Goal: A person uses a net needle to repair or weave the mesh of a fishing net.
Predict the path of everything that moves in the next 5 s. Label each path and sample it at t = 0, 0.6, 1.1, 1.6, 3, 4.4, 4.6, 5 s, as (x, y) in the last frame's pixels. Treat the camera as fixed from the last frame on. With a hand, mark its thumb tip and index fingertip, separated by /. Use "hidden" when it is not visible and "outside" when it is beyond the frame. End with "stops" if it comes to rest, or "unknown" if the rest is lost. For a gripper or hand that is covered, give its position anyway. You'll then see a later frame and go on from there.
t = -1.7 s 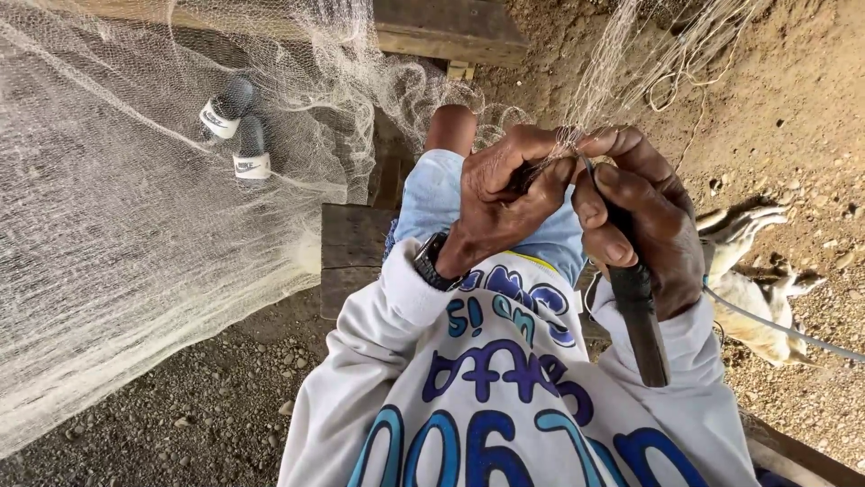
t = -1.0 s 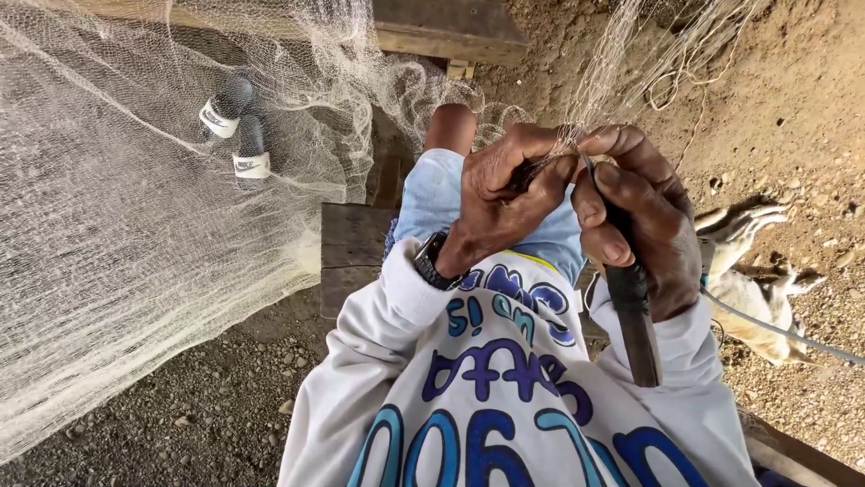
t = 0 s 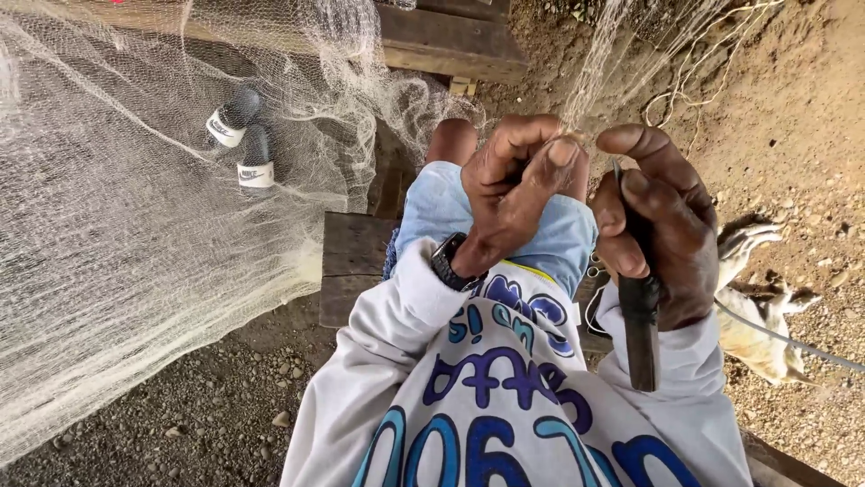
small knife with dark wrapped handle: (637, 280) (622, 277) (614, 236) (634, 241) (572, 224) (603, 278) stops
white fishing net section: (587, 84) (592, 85) (614, 83) (683, 86) (582, 79) (572, 97) stops
left hand: (565, 153)/(561, 140) (555, 165)/(556, 166) (590, 159)/(590, 153) (572, 65)/(627, 58) (577, 141)/(575, 119) (562, 181)/(554, 143) (557, 176)/(557, 156) (559, 172)/(561, 157)
right hand: (627, 181)/(607, 143) (605, 173)/(589, 145) (638, 154)/(625, 137) (669, 158)/(671, 166) (586, 166)/(584, 167) (626, 200)/(601, 183) (598, 185)/(581, 157) (595, 178)/(579, 152)

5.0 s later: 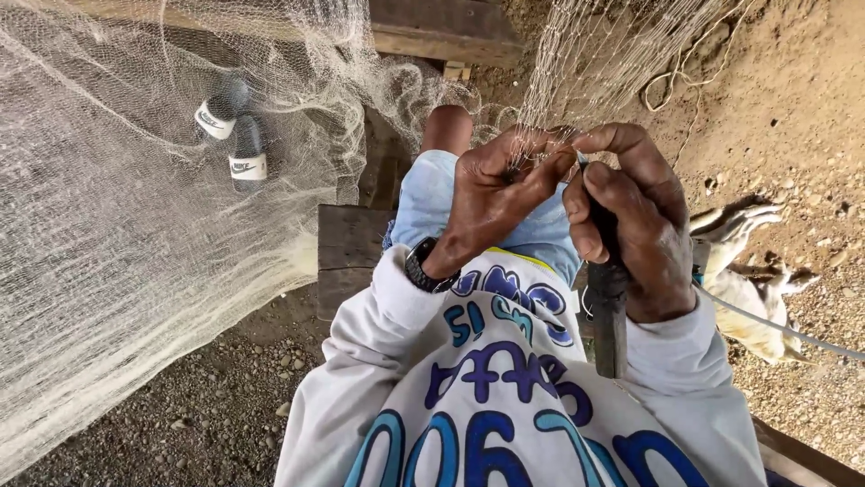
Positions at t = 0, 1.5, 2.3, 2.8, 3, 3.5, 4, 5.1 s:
small knife with dark wrapped handle: (605, 275) (630, 272) (635, 274) (652, 272) (653, 274) (625, 272) stops
left hand: (559, 161)/(561, 145) (571, 179)/(574, 157) (518, 174)/(567, 162) (572, 174)/(583, 154) (571, 175)/(518, 131) (565, 165)/(546, 148) (565, 161)/(537, 123) (574, 172)/(531, 150)
right hand: (597, 168)/(580, 141) (607, 173)/(591, 150) (608, 173)/(595, 154) (641, 162)/(631, 142) (637, 168)/(625, 140) (602, 170)/(584, 147) (601, 165)/(588, 149) (607, 168)/(591, 151)

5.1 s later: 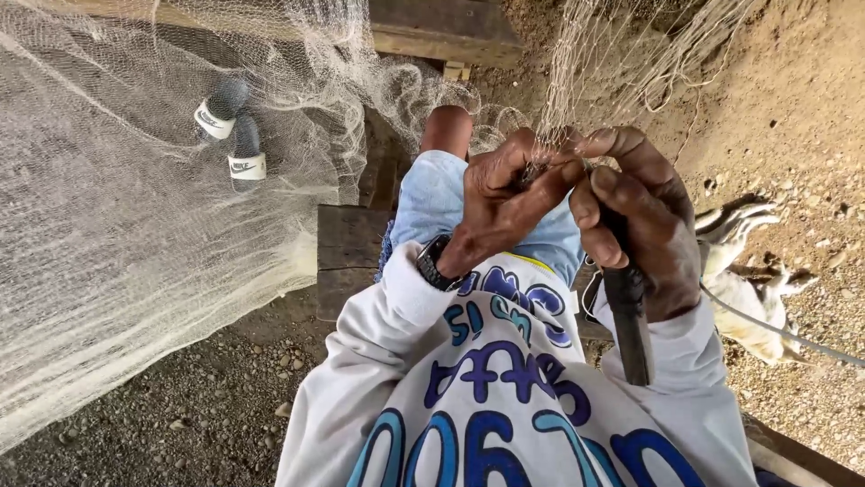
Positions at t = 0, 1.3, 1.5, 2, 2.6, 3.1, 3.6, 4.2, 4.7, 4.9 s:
small knife with dark wrapped handle: (623, 277) (638, 278) (625, 279) (616, 273) (627, 264) (623, 284) (608, 277) (620, 275) (616, 248) (598, 235)
white fishing net section: (578, 84) (574, 81) (573, 81) (576, 81) (582, 84) (573, 80) (578, 80) (584, 82) (601, 78) (619, 72)
left hand: (570, 176)/(527, 156) (562, 168)/(548, 168) (559, 166)/(558, 159) (559, 162)/(547, 147) (573, 168)/(565, 161) (551, 165)/(552, 155) (554, 165)/(551, 156) (558, 165)/(554, 157) (568, 173)/(566, 156) (577, 178)/(580, 164)
right hand: (602, 173)/(586, 156) (619, 173)/(609, 145) (600, 177)/(587, 152) (596, 170)/(583, 153) (630, 155)/(618, 134) (607, 185)/(595, 153) (589, 176)/(578, 153) (599, 170)/(587, 153) (627, 155)/(614, 134) (617, 152)/(614, 134)

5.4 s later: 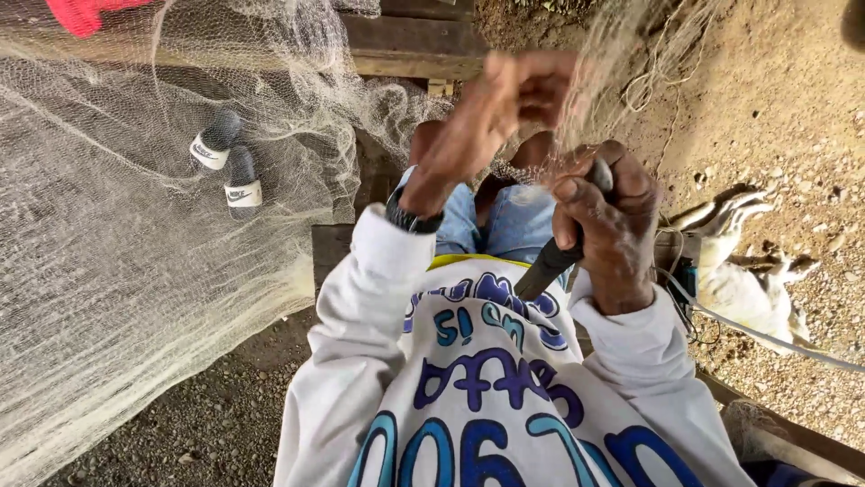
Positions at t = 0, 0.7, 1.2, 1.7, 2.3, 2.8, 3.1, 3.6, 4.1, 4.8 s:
small knife with dark wrapped handle: (565, 243) (554, 229) (543, 229) (533, 228) (532, 238) (573, 272) (545, 353) (566, 305) (565, 273) (568, 267)
white fishing net section: (595, 88) (557, 69) (544, 84) (553, 84) (543, 88) (501, 84) (468, 89) (494, 91) (503, 91) (503, 93)
left hand: (493, 66)/(579, 62) (546, 105)/(541, 107) (494, 86)/(502, 116) (512, 67)/(502, 113) (544, 152)/(546, 126) (501, 170)/(491, 134) (472, 177)/(445, 140) (498, 175)/(498, 170) (511, 164)/(506, 169) (513, 157)/(507, 158)
right hand: (560, 181)/(575, 187) (567, 163)/(570, 170) (550, 169)/(556, 175) (547, 173)/(552, 184) (535, 177)/(539, 179) (620, 186)/(599, 182) (532, 289)/(517, 298) (556, 223)/(532, 208) (533, 177)/(516, 155) (534, 170)/(518, 152)

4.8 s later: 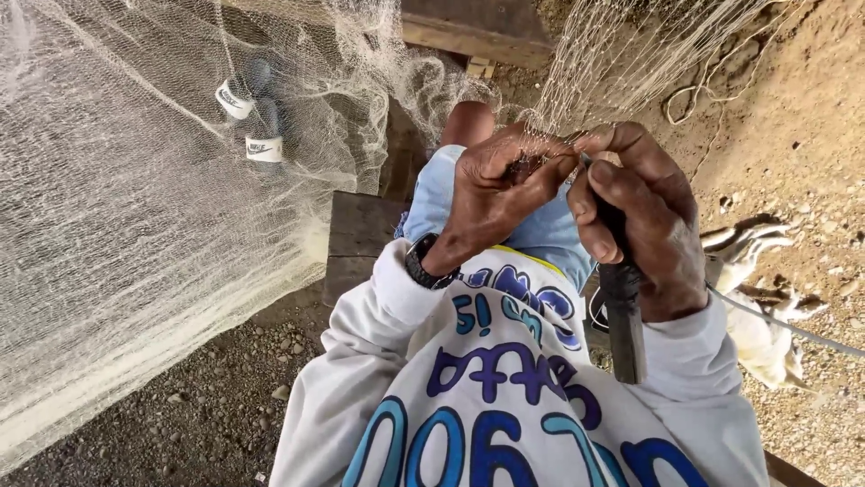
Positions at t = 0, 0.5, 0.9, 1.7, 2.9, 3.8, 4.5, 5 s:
small knife with dark wrapped handle: (618, 276) (625, 274) (639, 275) (635, 278) (644, 281) (654, 281) (651, 259) (640, 274)
white fishing net section: (584, 81) (586, 82) (594, 84) (600, 82) (609, 84) stops
left hand: (581, 152)/(575, 152) (582, 166)/(574, 158) (588, 170)/(582, 158) (582, 170)/(583, 171) (583, 175)/(584, 161) (581, 177)/(590, 164) (582, 172)/(564, 149) (583, 168)/(580, 174)
right hand: (601, 170)/(584, 147) (604, 171)/(586, 148) (610, 163)/(594, 139) (614, 172)/(601, 154) (617, 174)/(604, 156) (618, 174)/(610, 154) (633, 144)/(626, 124) (614, 171)/(602, 152)

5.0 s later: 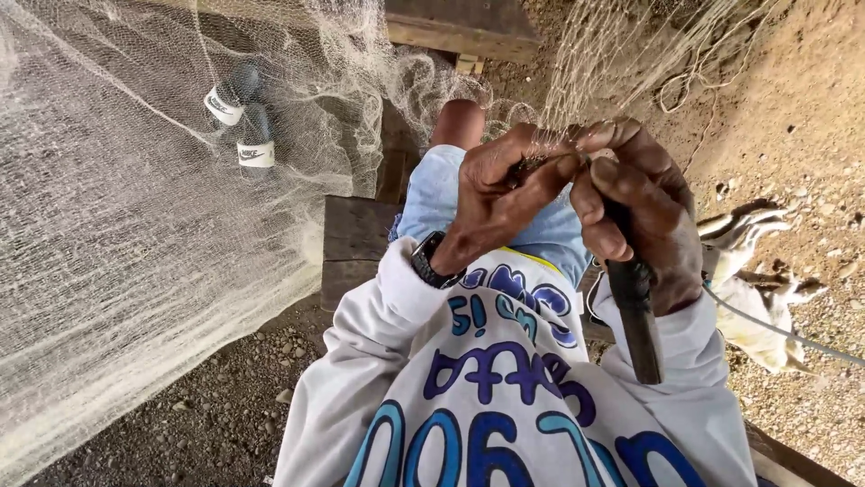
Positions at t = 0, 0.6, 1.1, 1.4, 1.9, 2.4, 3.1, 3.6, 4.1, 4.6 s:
small knife with dark wrapped handle: (629, 273) (631, 273) (641, 266) (624, 279) (619, 271) (632, 270) (631, 240) (624, 237) (613, 275) (600, 239)
white fishing net section: (588, 81) (589, 83) (596, 79) (595, 78) (597, 78) (601, 79) (615, 73) (697, 86) (740, 107) (633, 80)
left hand: (566, 168)/(563, 174) (555, 179)/(565, 165) (562, 166)/(563, 150) (555, 163)/(554, 146) (559, 157)/(553, 142) (565, 159)/(558, 146) (558, 161)/(571, 145) (604, 204)/(604, 192) outside (577, 130)/(572, 141)
right hand: (599, 170)/(586, 150) (598, 170)/(591, 153) (625, 199)/(618, 151) (600, 174)/(586, 153) (591, 167)/(581, 149) (599, 167)/(591, 147) (640, 139)/(616, 124) (649, 163)/(653, 157) (651, 216)/(654, 229) (632, 172)/(635, 181)

